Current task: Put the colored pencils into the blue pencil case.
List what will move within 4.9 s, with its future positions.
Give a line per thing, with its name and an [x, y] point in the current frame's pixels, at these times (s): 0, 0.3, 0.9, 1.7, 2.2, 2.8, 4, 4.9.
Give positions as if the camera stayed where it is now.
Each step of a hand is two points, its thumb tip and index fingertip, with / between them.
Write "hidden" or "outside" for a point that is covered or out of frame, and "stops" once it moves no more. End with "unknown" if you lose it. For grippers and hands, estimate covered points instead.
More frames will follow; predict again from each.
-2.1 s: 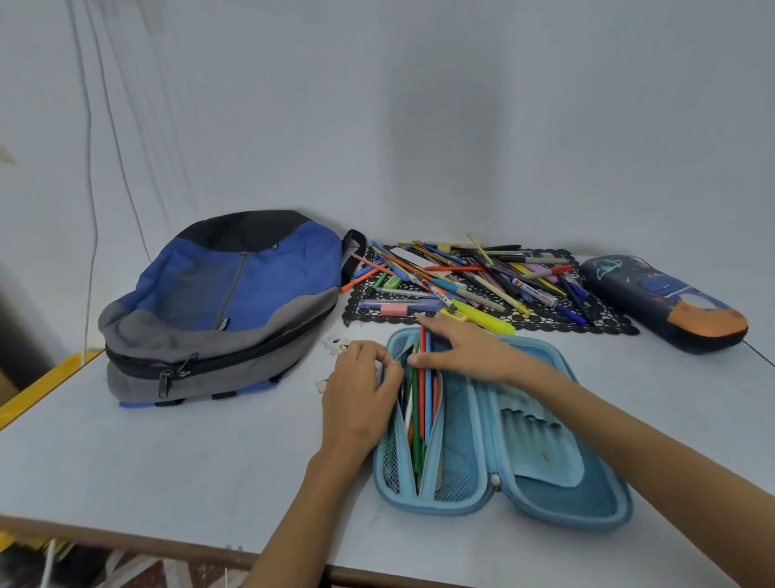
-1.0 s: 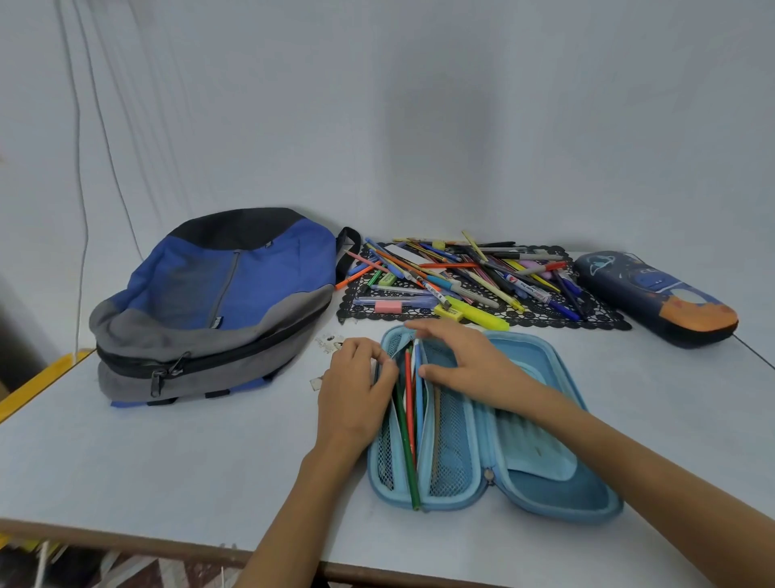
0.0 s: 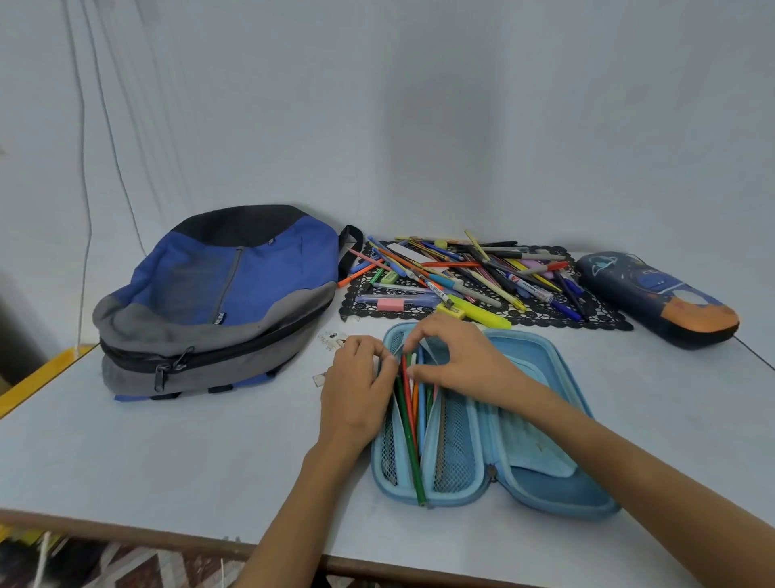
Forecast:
left hand: [391, 353]/[391, 358] [388, 355]/[392, 360] [396, 364]/[397, 355] [425, 420]/[434, 370] [424, 405]/[420, 354] [417, 409]/[411, 351] [398, 393]/[388, 390] [390, 394]/[395, 372]
right hand: [404, 369]/[402, 348] [393, 393]/[395, 377] [424, 378]/[408, 386] [425, 395]/[419, 390] [425, 395]/[419, 387] [425, 395]/[418, 390] [427, 402]/[424, 398] [437, 410]/[429, 408]

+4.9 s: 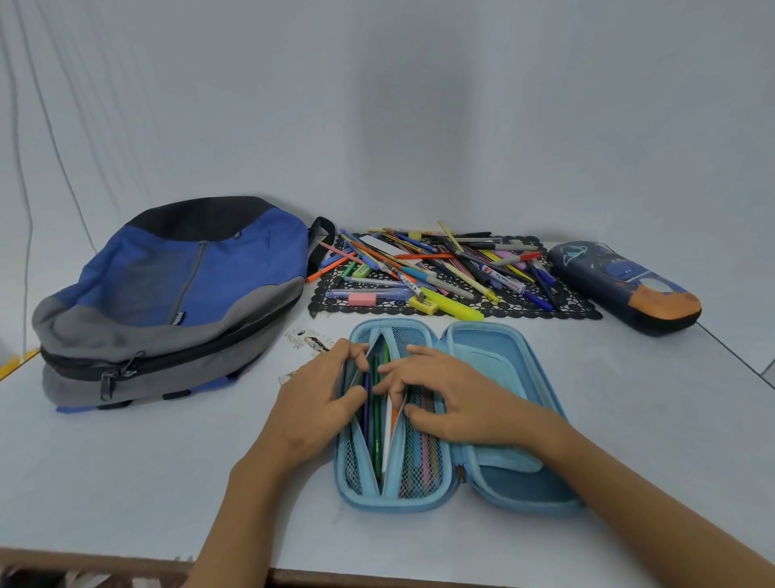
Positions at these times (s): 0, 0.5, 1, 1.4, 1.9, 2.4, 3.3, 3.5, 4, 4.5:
bunch of dark and tan pencils: hidden hidden hidden hidden hidden hidden [448, 243] [449, 250] [459, 251] [446, 258]
left hand: [358, 394]/[363, 370] [360, 369]/[370, 340] [333, 375]/[331, 330] stops
right hand: [406, 408]/[398, 407] [404, 386]/[382, 371] [458, 267]/[439, 262] [442, 267]/[443, 262] [438, 257]/[441, 261] [432, 261]/[435, 260] [434, 254]/[447, 254] [433, 270]/[450, 263] [437, 252]/[452, 263] [423, 269]/[442, 266]

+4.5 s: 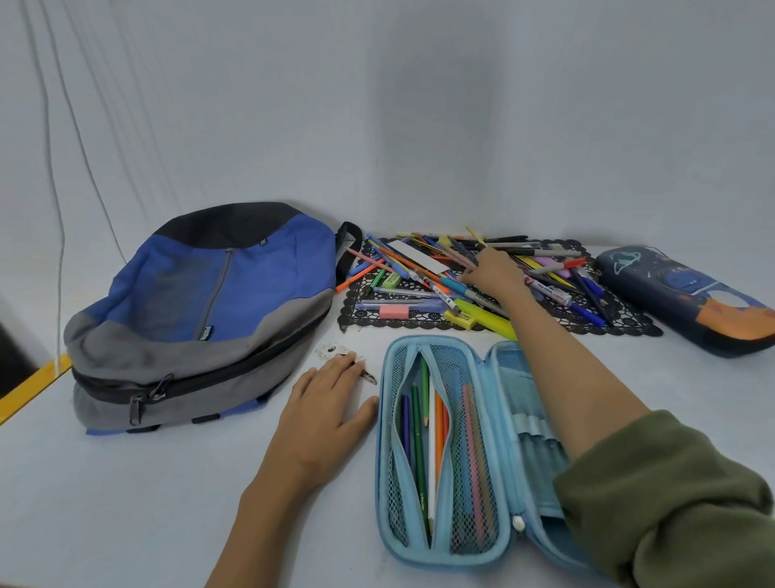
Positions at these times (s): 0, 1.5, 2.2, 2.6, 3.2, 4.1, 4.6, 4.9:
bunch of dark and tan pencils: [482, 267] [469, 267] [481, 265] [474, 267] [469, 243] [445, 272] [440, 300] [443, 311]
left hand: [371, 397]/[366, 351] [369, 399]/[365, 348] [370, 399]/[365, 348] [370, 398]/[366, 349] [369, 400]/[365, 351] [414, 335]/[448, 319] [418, 340]/[436, 327] [429, 349]/[438, 340]
right hand: [457, 278]/[477, 275] [444, 277]/[462, 269] [458, 269]/[469, 275] [448, 273]/[465, 273] [453, 235]/[463, 252] [409, 240]/[411, 274] [393, 308]/[391, 315] [400, 277]/[425, 325]

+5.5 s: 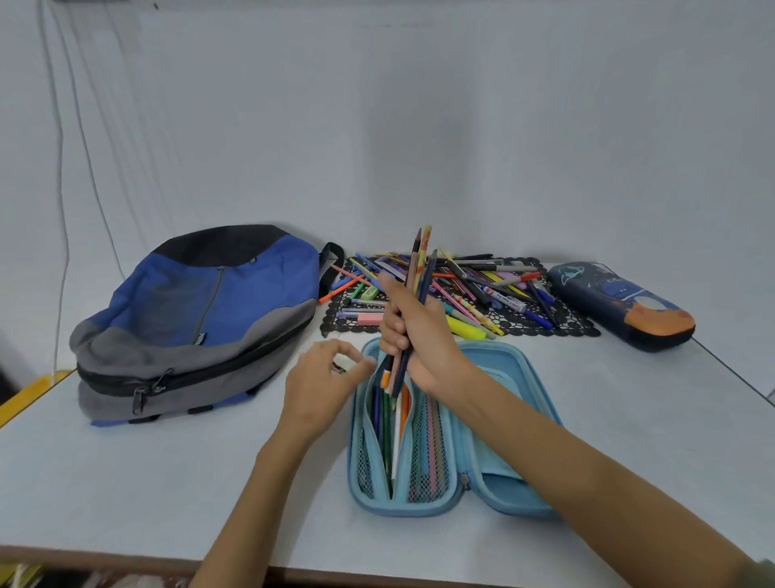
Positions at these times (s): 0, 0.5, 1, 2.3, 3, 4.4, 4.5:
bunch of dark and tan pencils: [408, 313] [392, 368] [385, 406] [387, 424] [387, 426] [386, 432] [386, 432]
left hand: [374, 358]/[365, 363] [364, 371]/[364, 379] [362, 372]/[362, 378] [364, 374]/[362, 379] [368, 370]/[368, 376] [396, 397]/[395, 383] [395, 397]/[399, 387]
right hand: [377, 278]/[401, 313] [371, 323]/[372, 340] [376, 348]/[371, 356] [383, 369]/[380, 367] [365, 380]/[368, 317] [394, 371]/[382, 339] [393, 370]/[382, 338]

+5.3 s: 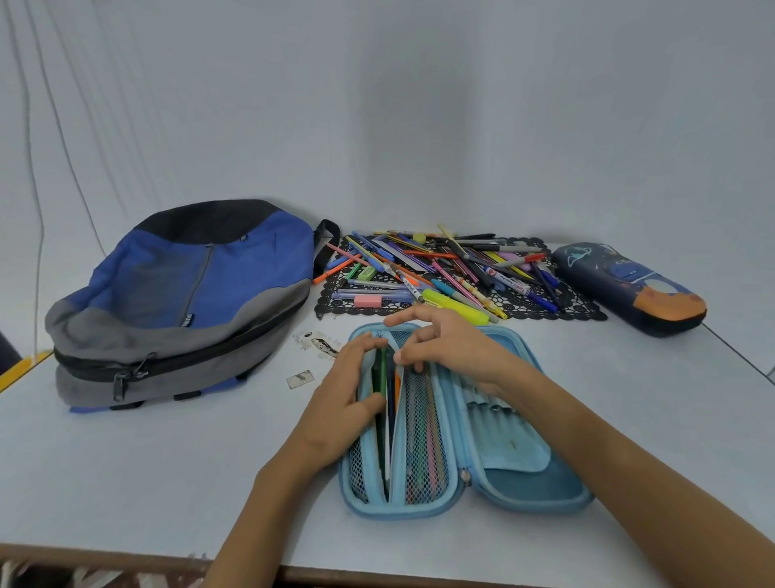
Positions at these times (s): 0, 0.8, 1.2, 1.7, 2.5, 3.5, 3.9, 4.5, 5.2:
bunch of orange, pink, green and red pencils: hidden hidden hidden hidden hidden hidden [429, 269] [402, 237] [375, 265]
left hand: [382, 401]/[392, 347] [403, 424]/[404, 376] [387, 384]/[391, 365] [383, 379]/[383, 377] [353, 371]/[376, 346] [336, 373]/[338, 340] stops
right hand: [396, 358]/[384, 326] [393, 357]/[383, 331] [395, 356]/[384, 336] [396, 358]/[384, 338] [400, 357]/[387, 346] [422, 263]/[417, 271] [427, 270]/[426, 277] [401, 240]/[400, 253] [383, 268]/[382, 271]

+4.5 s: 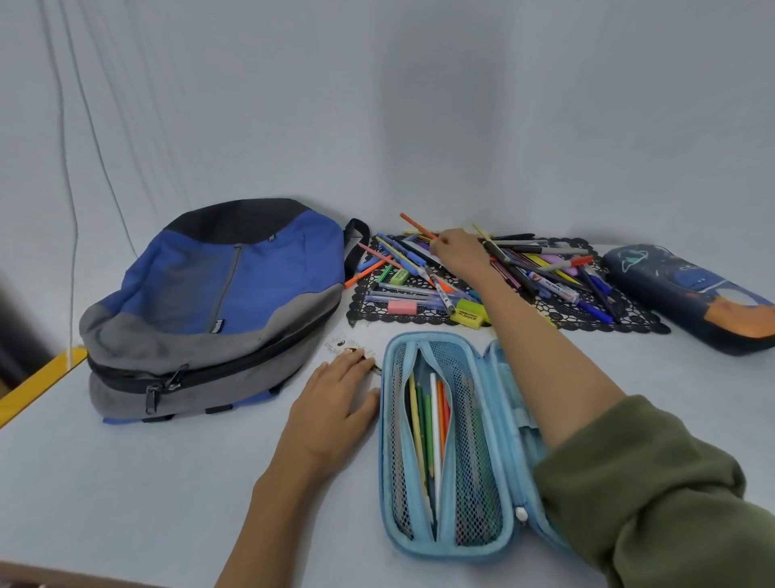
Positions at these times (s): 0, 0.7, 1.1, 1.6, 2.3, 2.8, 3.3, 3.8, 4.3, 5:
bunch of orange, pink, green and red pencils: [438, 239] [407, 267] [425, 248] [486, 232] [466, 237] [468, 243] [486, 230] [459, 254] [488, 234] [465, 259]
right hand: [437, 242]/[436, 255] [416, 271]/[414, 274] [409, 245]/[422, 261] [480, 235]/[487, 238] [469, 237]/[469, 236] [467, 257]/[477, 256] [475, 233]/[480, 240] [466, 260]/[461, 255] [480, 236]/[486, 238] [468, 262]/[471, 260]

